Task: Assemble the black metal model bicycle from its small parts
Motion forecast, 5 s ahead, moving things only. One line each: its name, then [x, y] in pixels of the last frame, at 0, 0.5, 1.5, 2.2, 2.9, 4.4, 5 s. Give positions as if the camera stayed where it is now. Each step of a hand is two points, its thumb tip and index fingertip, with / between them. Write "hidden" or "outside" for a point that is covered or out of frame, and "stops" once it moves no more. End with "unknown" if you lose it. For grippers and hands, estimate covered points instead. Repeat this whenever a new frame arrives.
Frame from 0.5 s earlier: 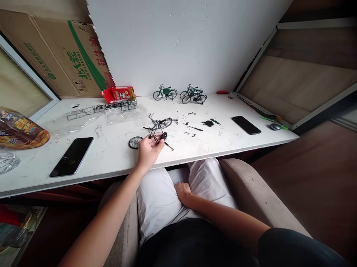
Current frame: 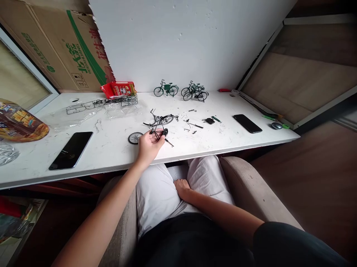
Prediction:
partly assembled black model bicycle: [160, 125] [161, 124] [170, 122] [171, 124] [171, 126] [163, 124] [165, 123]
left hand: [166, 137]/[162, 131] [168, 134]/[163, 130] [175, 131]/[172, 129] [176, 133]/[172, 130] [176, 133]/[173, 131] [172, 131]/[168, 128] [172, 131]/[168, 128]
right hand: [174, 188]/[175, 187] [180, 180]/[179, 181] [181, 129]/[181, 130] [177, 133]/[174, 133] [179, 131]/[180, 132] [174, 132]/[173, 133] [176, 131]/[175, 132]

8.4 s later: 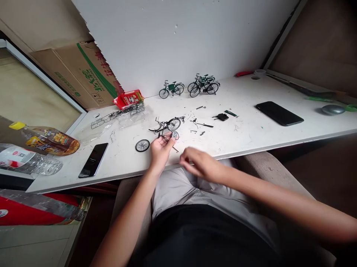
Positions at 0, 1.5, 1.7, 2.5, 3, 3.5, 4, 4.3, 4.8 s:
partly assembled black model bicycle: [168, 128] [169, 128] [170, 128] [170, 129] [172, 129] [176, 130] stops
left hand: [176, 137]/[171, 133] [176, 138]/[172, 134] [176, 138]/[172, 134] [178, 138]/[173, 133] [179, 140]/[174, 134] [181, 143]/[177, 135] [181, 142]/[177, 135] [181, 143]/[177, 135] [183, 145]/[179, 138]
right hand: [183, 164]/[183, 165] [186, 132]/[184, 130] [185, 132]/[184, 132] [183, 137]/[183, 137] [181, 140]/[181, 140] stops

